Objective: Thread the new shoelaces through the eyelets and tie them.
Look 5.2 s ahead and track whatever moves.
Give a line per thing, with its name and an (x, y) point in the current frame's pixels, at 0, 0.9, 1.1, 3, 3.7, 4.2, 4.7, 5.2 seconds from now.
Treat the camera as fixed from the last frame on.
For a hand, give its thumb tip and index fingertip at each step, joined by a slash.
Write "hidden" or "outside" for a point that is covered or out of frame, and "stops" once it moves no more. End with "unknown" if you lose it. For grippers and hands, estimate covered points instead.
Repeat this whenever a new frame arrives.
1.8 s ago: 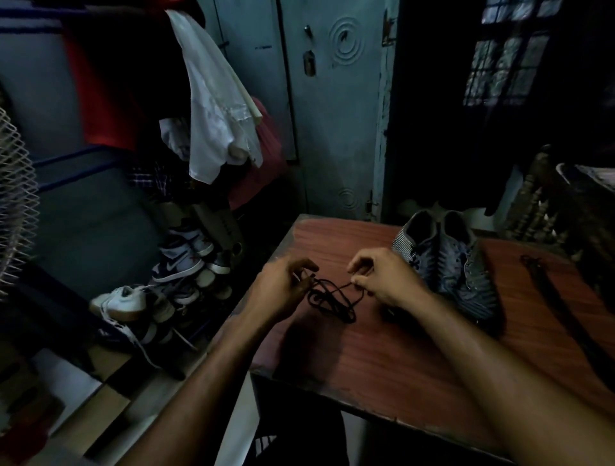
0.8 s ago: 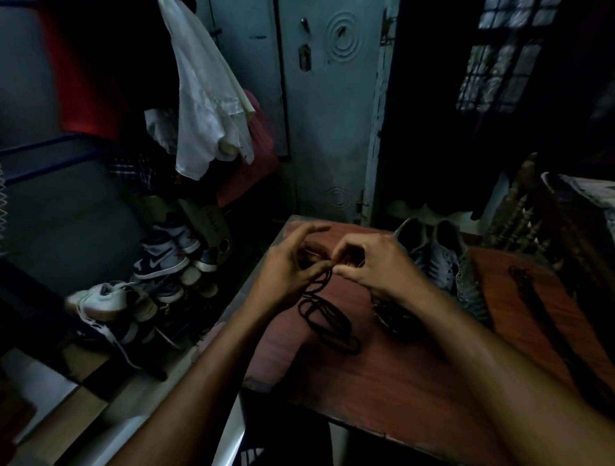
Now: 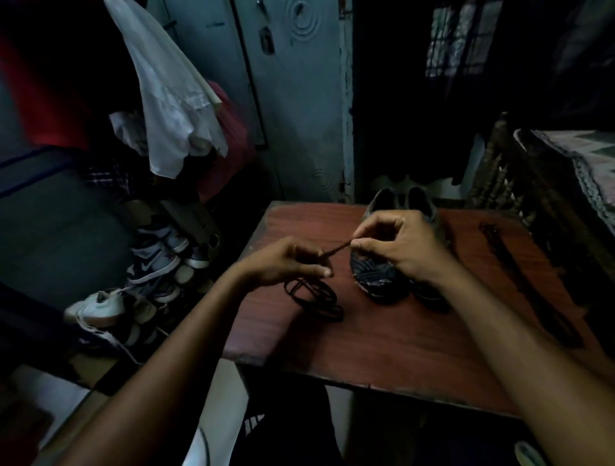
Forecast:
single black shoelace: (313, 291) (304, 275) (278, 296) (370, 313) (390, 322) (439, 317) (441, 322) (416, 318)
gray shoe with crisscross laces and worn toe: (378, 261) (378, 261) (378, 261) (378, 261) (378, 261) (378, 261) (378, 261) (382, 227)
left hand: (326, 268)/(328, 270) (263, 250)/(265, 251) (235, 298)/(236, 296) unknown
right hand: (353, 245)/(354, 240) (333, 289)/(338, 288) (315, 302)/(317, 301) (449, 322)/(453, 321) (460, 306)/(463, 302) (456, 268)/(458, 264) (447, 274)/(442, 264) (472, 257)/(462, 252)

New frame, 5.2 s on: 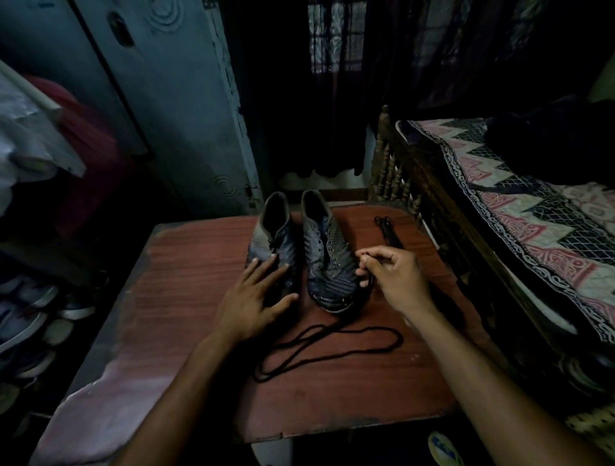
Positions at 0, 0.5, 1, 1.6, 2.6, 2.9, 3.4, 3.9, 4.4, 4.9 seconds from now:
single black shoelace: (325, 334) (325, 330) (329, 309) (326, 303) stops
gray shoe with crisscross laces and worn toe: (273, 245) (217, 263) stops
gray striped shoe with open eyelets: (328, 253) (328, 253) (308, 228) (310, 228) (306, 231) (306, 232) (308, 232) (308, 231) (313, 231) (318, 232)
left hand: (296, 297)/(287, 265) (282, 280)/(278, 259) (317, 260)/(310, 251) (314, 258)/(312, 242) (319, 255)/(319, 236) (318, 255)/(319, 236) (319, 255)/(320, 235) (318, 253)/(318, 237) (317, 257)/(320, 237) (309, 246)/(313, 246)
right hand: (367, 258)/(358, 256) (344, 258)/(344, 257) (328, 234)/(320, 232) (325, 243)/(316, 224) (324, 246)/(309, 215) (321, 244)/(313, 222) (329, 241)/(321, 239) (324, 243)/(318, 239) (327, 242)/(320, 234) (324, 246)/(319, 243)

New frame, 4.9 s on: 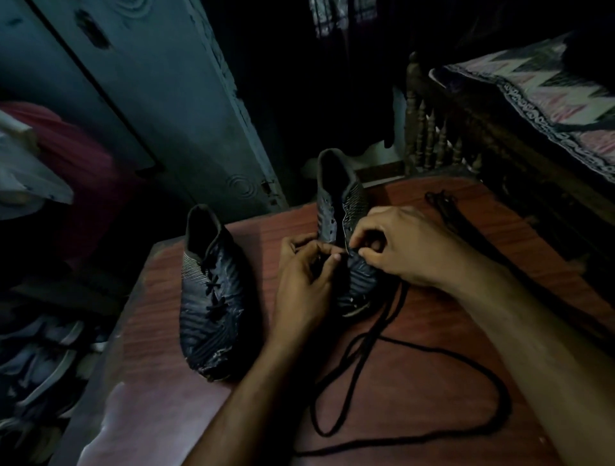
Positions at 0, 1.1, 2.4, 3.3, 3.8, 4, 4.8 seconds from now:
single black shoelace: (370, 341) (381, 323) (389, 323) (390, 330) stops
gray striped shoe with open eyelets: (344, 233) (307, 246) (327, 249) (340, 248) (341, 245) stops
left hand: (335, 253)/(342, 253) (330, 263)/(340, 225) (349, 269)/(327, 236) (353, 269)/(336, 247) (343, 266)/(333, 254) stops
right hand: (357, 250)/(349, 248) (345, 222)/(343, 222) (355, 255)/(357, 261) (360, 253)/(369, 262) (355, 257)/(356, 254) (356, 261)/(359, 259) (351, 258)/(348, 256)

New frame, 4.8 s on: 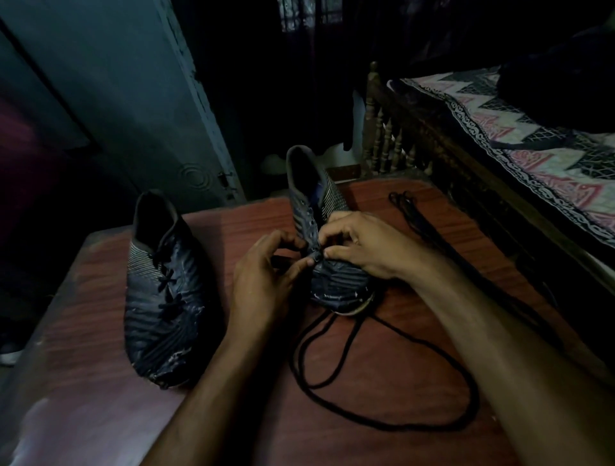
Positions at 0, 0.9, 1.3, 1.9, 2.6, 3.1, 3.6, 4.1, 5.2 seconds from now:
single black shoelace: (359, 323) (364, 313) (373, 318) (408, 312) (394, 291) (338, 336) (336, 344) (421, 349) (444, 405)
gray striped shoe with open eyelets: (325, 233) (331, 226) (323, 223) (313, 224) (308, 215) (308, 215) (317, 243) (336, 238) (338, 224)
left hand: (311, 260)/(303, 251) (307, 252)/(310, 247) (283, 240)/(280, 244) (236, 227)/(236, 233) (284, 230)/(288, 233) (289, 233)/(268, 222) (277, 255)/(277, 230) (302, 252)/(304, 222) (348, 284)/(362, 269)
right hand: (321, 253)/(318, 251) (360, 200)/(353, 199) (356, 248)/(348, 239) (359, 227)/(361, 224) (341, 208)/(341, 201) (301, 233)/(299, 226) (298, 187)/(296, 189) unknown

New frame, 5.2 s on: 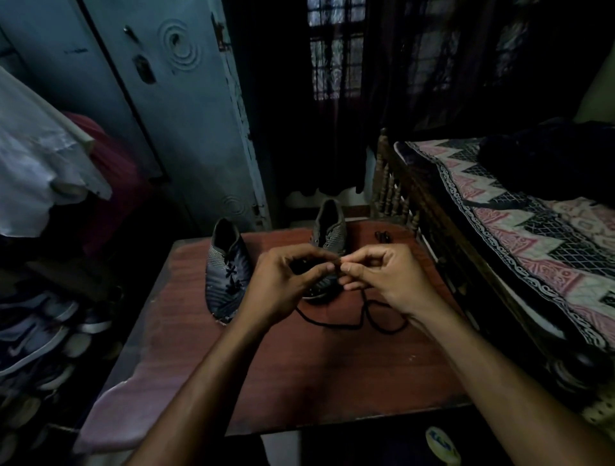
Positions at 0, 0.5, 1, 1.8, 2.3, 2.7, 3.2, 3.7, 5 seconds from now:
single black shoelace: (362, 315) (360, 320) (361, 311) (362, 320) (345, 211) (362, 210) (345, 265) (371, 245) (368, 250)
gray striped shoe with open eyelets: (328, 240) (328, 240) (328, 240) (322, 253) (313, 254) (311, 273) (311, 273) (315, 254) (317, 260)
left hand: (329, 265)/(335, 260) (338, 272)/(344, 269) (330, 271)/(332, 268) (323, 286)/(320, 287) (333, 291)/(317, 252) (356, 241)/(357, 186) (365, 203)/(371, 215) (349, 294)/(345, 285) (346, 301)/(331, 262)
right hand: (343, 268)/(340, 262) (335, 284)/(326, 279) (349, 263)/(324, 279) (321, 293)/(325, 319) (378, 157)/(378, 176) (388, 154)/(379, 169) (343, 248)/(306, 263) (378, 192)/(354, 187) (411, 213)/(406, 214)

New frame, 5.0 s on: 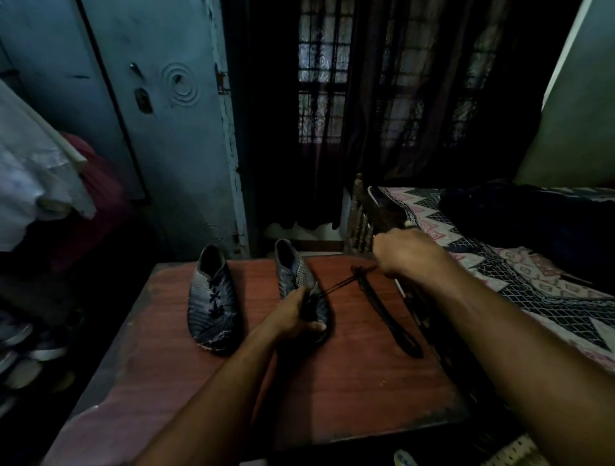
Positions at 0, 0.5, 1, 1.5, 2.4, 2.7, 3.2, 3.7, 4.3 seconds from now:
single black shoelace: (348, 281) (294, 287) (330, 349) (298, 244) (295, 306) (299, 294) (334, 314) (333, 307) (338, 332)
left hand: (324, 329)/(312, 292) (326, 326)/(296, 280) (322, 322)/(289, 277) (326, 326)/(293, 279) (322, 328)/(299, 282) (298, 306)/(295, 290) (288, 288)/(287, 299) (302, 272)/(299, 284) (297, 270)/(294, 274)
right hand: (384, 251)/(380, 251) (282, 263)/(287, 280) (319, 339)/(342, 341) (289, 252)/(287, 243) (291, 284)/(308, 289) (292, 269)/(305, 277) (334, 288)/(344, 311) (352, 267)/(339, 283) (307, 280)/(312, 287)

